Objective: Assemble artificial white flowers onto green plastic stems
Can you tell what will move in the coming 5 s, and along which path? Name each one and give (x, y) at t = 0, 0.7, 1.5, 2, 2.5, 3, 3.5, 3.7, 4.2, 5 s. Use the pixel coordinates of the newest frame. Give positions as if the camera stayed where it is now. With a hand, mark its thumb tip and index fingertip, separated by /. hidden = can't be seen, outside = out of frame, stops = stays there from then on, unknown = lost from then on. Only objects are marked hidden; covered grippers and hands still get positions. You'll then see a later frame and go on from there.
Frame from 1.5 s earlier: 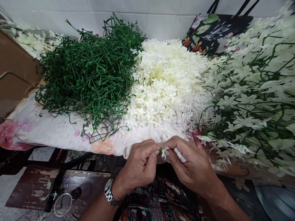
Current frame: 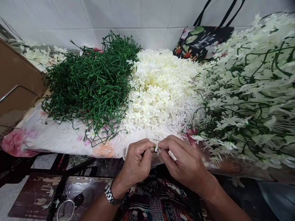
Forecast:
white artificial flower: (156, 147) (154, 146) (161, 150) (156, 149) (131, 129) (143, 156) (124, 145) (129, 138) (130, 136) (132, 132)
green plastic stem: (153, 148) (152, 147) (158, 151) (155, 150) (138, 157) (148, 168) (140, 146) (145, 141) (160, 132) (148, 130)
left hand: (153, 146)/(149, 160) (151, 143)/(147, 156) (151, 153)/(155, 165) (151, 149)/(152, 162) (132, 131)/(137, 144) (155, 166)/(151, 169) (145, 149)/(144, 151) (146, 143)/(144, 145) (153, 138)/(161, 137) (161, 135)/(155, 133)
right hand: (163, 147)/(158, 153) (159, 144)/(156, 149) (164, 149)/(162, 153) (161, 147)/(158, 151) (146, 171)/(140, 170) (153, 168)/(148, 171) (164, 139)/(161, 143) (163, 139)/(160, 145) (178, 144)/(173, 148) (180, 143)/(176, 151)

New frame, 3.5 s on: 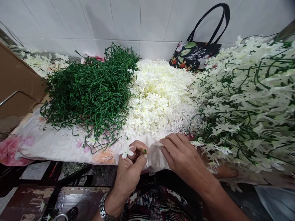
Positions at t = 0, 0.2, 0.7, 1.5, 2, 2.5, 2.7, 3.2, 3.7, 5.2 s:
white artificial flower: (126, 151) (131, 144) (132, 142) (135, 138) (132, 143) (130, 150) (128, 152) (134, 162) (143, 161) (148, 156)
green plastic stem: (142, 152) (146, 147) (161, 138) (150, 137) (149, 145) (146, 148) (146, 148) (153, 154) (155, 154) (153, 152)
white artificial flower: hidden hidden hidden (160, 144) (160, 154) (158, 152) (158, 151) (162, 155) (159, 154) (155, 151)
left hand: (147, 155)/(146, 157) (147, 149)/(145, 151) (153, 144)/(162, 143) (163, 141)/(157, 139) (163, 153)/(157, 149) (158, 151)/(154, 150) (158, 151)/(154, 149) (153, 153)/(159, 156) (151, 154)/(158, 160) (148, 157)/(149, 162)
right hand: (165, 145)/(162, 149) (163, 145)/(161, 151) (178, 150)/(173, 154) (181, 149)/(178, 157) (168, 152)/(164, 162) (162, 158)/(158, 147) (163, 154)/(159, 156) (169, 156)/(167, 161) (166, 154)/(162, 159) (161, 149)/(157, 156)

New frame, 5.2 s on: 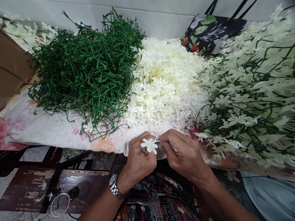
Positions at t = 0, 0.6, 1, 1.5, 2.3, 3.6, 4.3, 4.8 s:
white artificial flower: (150, 145) (142, 144) (145, 148) (152, 152) (141, 145) (141, 140) (148, 141) hidden
green plastic stem: (155, 142) (153, 142) (157, 145) (157, 142) (155, 141) (154, 140) (165, 146) hidden
white artificial flower: (158, 141) (159, 141) (161, 144) (160, 140) (159, 143) (159, 141) (176, 140) hidden
left hand: (150, 147)/(152, 152) (150, 142)/(154, 148) (151, 144)/(158, 148) (149, 149)/(152, 155) (150, 142)/(158, 144) (153, 142)/(157, 147) (166, 149)/(169, 141) (151, 135)/(158, 136)
right hand: (165, 140)/(160, 146) (165, 147)/(161, 139) (168, 143)/(164, 147) (165, 143)/(161, 147) (166, 142)/(163, 147) (166, 140)/(161, 145) (188, 142)/(183, 145) unknown

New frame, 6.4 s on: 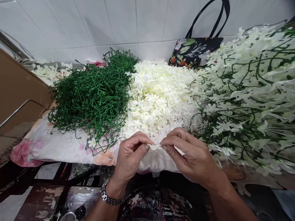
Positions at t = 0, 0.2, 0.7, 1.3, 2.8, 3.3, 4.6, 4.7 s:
white artificial flower: (154, 147) (157, 153) (158, 160) (156, 160) (156, 156) (157, 156) (163, 153) (163, 154)
green plastic stem: hidden hidden hidden hidden (105, 148) (100, 151) (141, 149) (138, 150)
left hand: (151, 144)/(154, 146) (157, 149)/(157, 152) (159, 153)/(157, 155) (157, 154)/(155, 153) (99, 155)/(107, 152) (90, 158)/(94, 158) (139, 149)/(142, 154) (134, 151)/(137, 156)
right hand: (168, 145)/(162, 148) (166, 150)/(159, 155) (163, 155)/(160, 161) (162, 160)/(160, 166) (161, 157)/(160, 158) (162, 158)/(160, 158) (169, 152)/(167, 157) (168, 152)/(167, 157)

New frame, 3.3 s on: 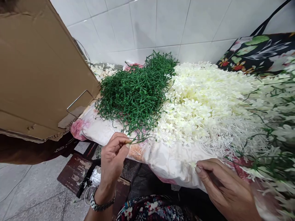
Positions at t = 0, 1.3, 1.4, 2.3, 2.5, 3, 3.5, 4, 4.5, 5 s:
white artificial flower: (194, 166) (204, 166) (204, 166) (220, 176) (213, 177) (207, 178) (205, 177) (202, 174) (198, 169) (200, 171)
green plastic stem: (136, 142) (176, 152) (173, 153) (192, 158) (194, 166) (197, 175) (199, 174) (197, 171) (194, 167) (194, 170)
left hand: (127, 146)/(131, 146) (173, 152)/(177, 159) (169, 152)/(172, 158) (181, 155)/(184, 161) (189, 164)/(189, 168) (193, 170)/(195, 178) (193, 171)/(197, 178) (191, 168)/(196, 177) (189, 166)/(193, 174) (192, 169)/(198, 175)
right hand: (200, 170)/(198, 170) (212, 167)/(210, 172) (211, 167)/(209, 172) (222, 173)/(220, 178) (224, 178)/(221, 183) (216, 178)/(211, 186) (213, 178)/(210, 184) (209, 175)/(203, 175) (204, 171)/(198, 172) (207, 173)/(202, 174)

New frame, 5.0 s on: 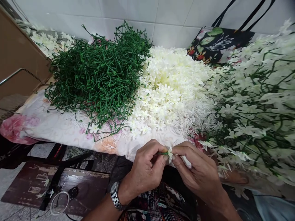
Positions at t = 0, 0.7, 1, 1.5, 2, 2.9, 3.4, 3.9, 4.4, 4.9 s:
white artificial flower: (170, 154) (172, 154) (173, 153) (168, 149) (164, 147) (154, 142) (149, 153) (161, 158) (167, 158) (166, 156)
green plastic stem: (165, 153) (167, 152) (169, 151) (165, 148) (162, 147) (162, 163) (164, 155) (174, 159) (168, 147) (161, 141)
left hand: (163, 154)/(168, 158) (166, 151)/(171, 159) (165, 151)/(171, 158) (161, 148)/(166, 157) (159, 146)/(161, 157) (150, 142)/(153, 145) (154, 154)/(157, 156) (159, 156)/(170, 163) (164, 158)/(170, 166) (162, 153)/(166, 167)
right hand: (175, 154)/(171, 157) (182, 155)/(177, 157) (181, 153)/(177, 158) (174, 148)/(171, 152) (169, 146)/(166, 149) (180, 164)/(177, 149) (176, 160)/(167, 160) (173, 164)/(170, 157) (174, 158)/(171, 163) (172, 157)/(168, 161)

